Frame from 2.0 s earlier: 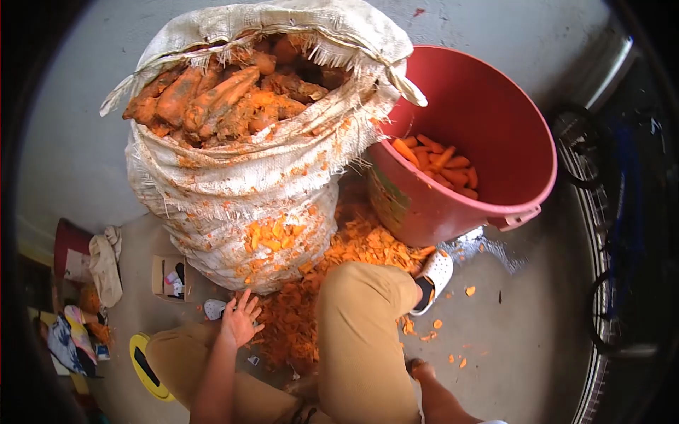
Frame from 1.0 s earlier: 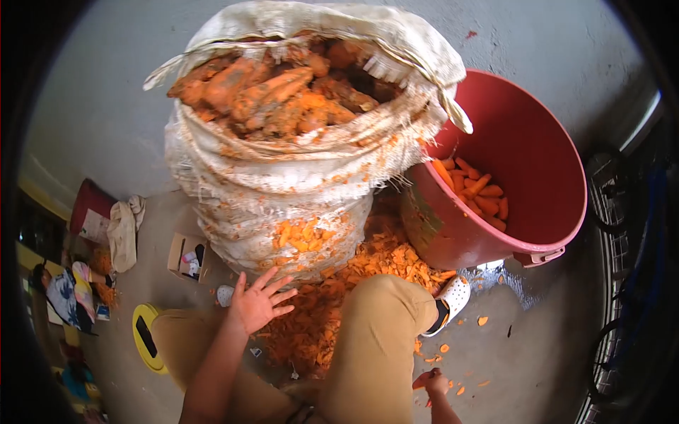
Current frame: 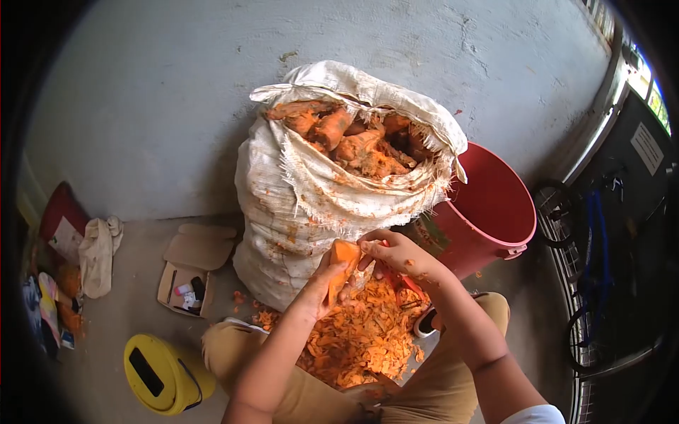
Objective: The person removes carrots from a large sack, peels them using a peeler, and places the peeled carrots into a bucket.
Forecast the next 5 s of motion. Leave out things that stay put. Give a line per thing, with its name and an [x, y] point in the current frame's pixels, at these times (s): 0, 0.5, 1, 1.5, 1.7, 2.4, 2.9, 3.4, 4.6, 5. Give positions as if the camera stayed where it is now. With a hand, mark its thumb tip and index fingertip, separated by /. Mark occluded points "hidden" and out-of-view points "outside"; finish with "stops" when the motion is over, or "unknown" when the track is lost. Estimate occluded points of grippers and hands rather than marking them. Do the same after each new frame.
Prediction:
thick orange carrot: [339, 269] [341, 283] [354, 283] [352, 284] [352, 296] [347, 281] [355, 287] [351, 286] [340, 279] [341, 293]
red vegetable peeler: [405, 281] [383, 268] [378, 318] [381, 302] [383, 307] [381, 310] [380, 308] [380, 306] [381, 292] [386, 305]
left hand: [346, 262]/[349, 251] [332, 266]/[353, 274] [358, 295]/[343, 268] [359, 300]/[348, 266] [355, 289]/[348, 264] [358, 291]/[343, 262] [348, 299]/[345, 267] [353, 296]/[343, 267] [328, 267]/[353, 275] [333, 268]/[357, 277]
right hand: [361, 244]/[363, 245] [362, 267]/[368, 254] [358, 283]/[366, 264] [372, 279]/[365, 262] [364, 280]/[365, 264] [359, 295]/[362, 265] [364, 302]/[363, 268] [364, 297]/[363, 269] [359, 277]/[359, 252] [358, 277]/[356, 265]

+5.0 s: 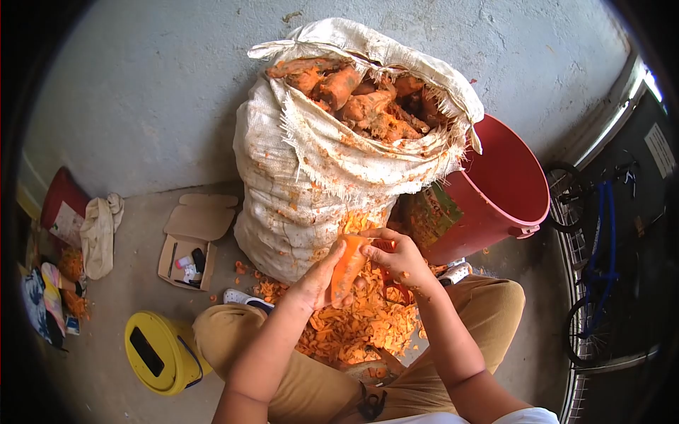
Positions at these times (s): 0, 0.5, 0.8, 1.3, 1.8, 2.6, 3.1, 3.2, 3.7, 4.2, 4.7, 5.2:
thick orange carrot: [346, 267] [349, 268] [355, 275] [351, 269] [373, 272] [360, 272] [367, 276] [363, 291] [362, 277] [349, 271] [345, 266] [339, 271]
red vegetable peeler: [395, 282] [401, 237] [371, 251] [397, 233] [394, 247] [404, 231] [386, 243] [422, 225] [378, 248] [401, 238] [404, 240] [412, 260]
left hand: [337, 239]/[363, 249] [335, 237]/[363, 251] [343, 247]/[371, 258] [337, 242]/[366, 255] [369, 278]/[382, 265] [373, 286]/[362, 258] [380, 295]/[369, 265] [374, 298]/[363, 270] [374, 285]/[364, 259] [367, 282]/[353, 258] [365, 283]/[357, 262] [334, 241]/[349, 249]
right hand: [365, 249]/[363, 236] [424, 201]/[415, 197] [398, 203]/[389, 201] [437, 181]/[425, 181] [420, 191]/[406, 192] [431, 204]/[424, 203] [408, 199]/[398, 200] [449, 203]/[443, 202] [395, 201]/[385, 203] [424, 204]/[415, 204] [427, 210]/[418, 211] [428, 230]/[420, 230]

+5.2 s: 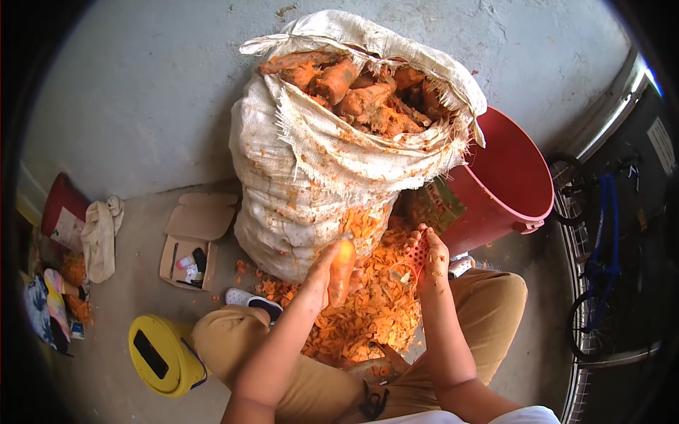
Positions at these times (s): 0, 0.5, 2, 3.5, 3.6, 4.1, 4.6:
thick orange carrot: [341, 271] [347, 280] [359, 285] [358, 286] [360, 292] [362, 283] [356, 269]
red vegetable peeler: [415, 259] [404, 241] [410, 227] [380, 254] [397, 234] [417, 225] [384, 245]
left hand: [334, 242]/[351, 248] [330, 243]/[368, 264] [342, 255]/[374, 271] [330, 253]/[377, 270] [333, 263]/[381, 284] [343, 252]/[376, 272] [368, 293]/[368, 250]
right hand: [431, 227]/[423, 228] [427, 202]/[416, 202] [442, 181]/[429, 184] [406, 198]/[391, 202] [433, 186]/[419, 186] [448, 184]/[435, 181] [409, 196]/[394, 198]

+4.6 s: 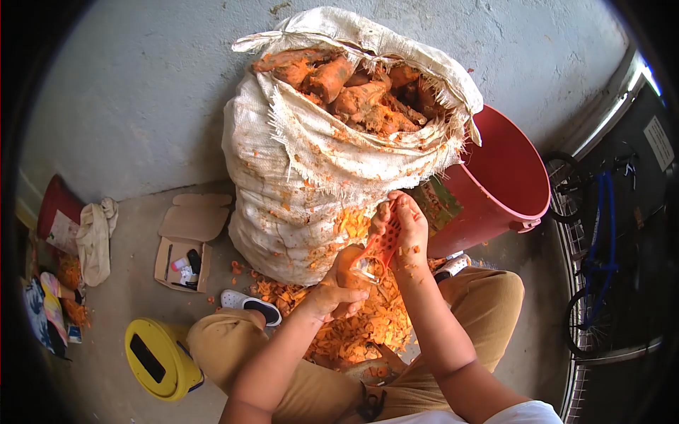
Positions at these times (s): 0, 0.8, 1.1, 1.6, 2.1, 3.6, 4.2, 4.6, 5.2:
thick orange carrot: [352, 271] [356, 274] [359, 283] [359, 279] [354, 281] [351, 275] [354, 279] [346, 272] [352, 273]
red vegetable peeler: [380, 247] [397, 235] [382, 241] [373, 254] [425, 221] [367, 252] [361, 257] [402, 222] [378, 311]
left hand: [364, 296]/[363, 251] [361, 304]/[367, 260] [368, 309]/[367, 259] [358, 298]/[366, 277] [359, 309]/[366, 286] [345, 297]/[351, 292] [356, 303]/[363, 272] [350, 297]/[356, 259] [371, 290]/[363, 260]
right hand: [405, 196]/[390, 198] [428, 182]/[412, 185] [406, 184]/[394, 189] [394, 197]/[379, 200] [461, 176]/[449, 177] [392, 194]/[378, 193] [376, 199]/[363, 200] [424, 177]/[413, 179] [371, 259]/[350, 270]

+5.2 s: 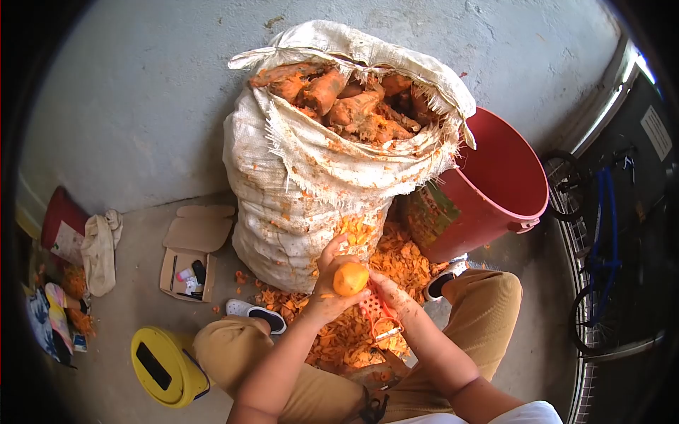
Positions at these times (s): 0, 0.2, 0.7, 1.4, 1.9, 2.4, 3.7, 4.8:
thick orange carrot: [350, 279] [363, 277] [353, 263] [361, 287] [355, 284] [350, 290] [347, 281] [346, 291]
red vegetable peeler: [378, 315] [380, 304] [393, 283] [374, 256] [409, 234] [380, 256] [376, 254] [364, 260]
left hand: [369, 295]/[360, 265] [380, 309]/[370, 258] [360, 289]/[361, 259] [369, 312]/[373, 281] [352, 284]/[362, 274] [343, 268]/[364, 277] [343, 269]/[353, 261] [339, 262]/[360, 275]
right hand: [369, 265]/[350, 276] [376, 255]/[357, 264] [382, 234]/[375, 244] [385, 206]/[374, 206] [417, 199]/[408, 196] [400, 214]/[386, 215] [399, 208]/[383, 209] [390, 212]/[377, 212]

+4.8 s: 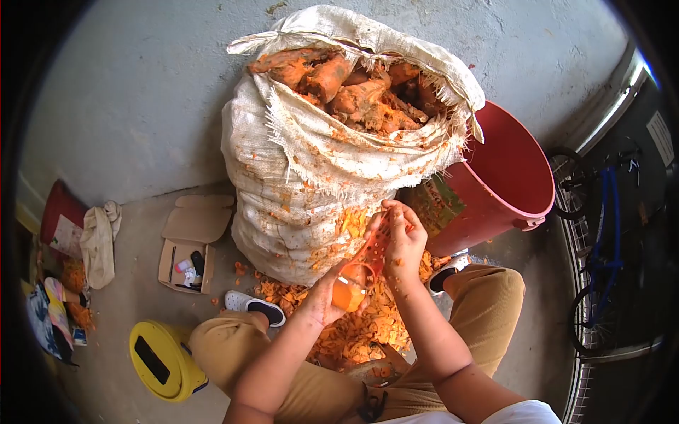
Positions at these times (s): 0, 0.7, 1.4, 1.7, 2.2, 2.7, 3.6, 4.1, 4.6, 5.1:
red vegetable peeler: [368, 257] [389, 238] [385, 247] [362, 261] [416, 206] [361, 260] [369, 257] [381, 248] [390, 251] [410, 227]
left hand: [342, 258]/[363, 271] [348, 278]/[364, 271] [359, 297]/[371, 279] [360, 300]/[369, 282] [356, 313]/[365, 295] [358, 303]/[371, 283] [363, 317]/[370, 300] [353, 292]/[369, 289] [337, 263]/[356, 270] [338, 269]/[365, 275]
right hand: [397, 207]/[383, 206] [421, 189]/[405, 189] [407, 189]/[389, 191] [376, 208]/[363, 208] [453, 169]/[441, 168] [376, 206]/[363, 206] [395, 199]/[383, 200] [410, 200]/[394, 201] [418, 208]/[403, 208] [449, 188]/[437, 187]

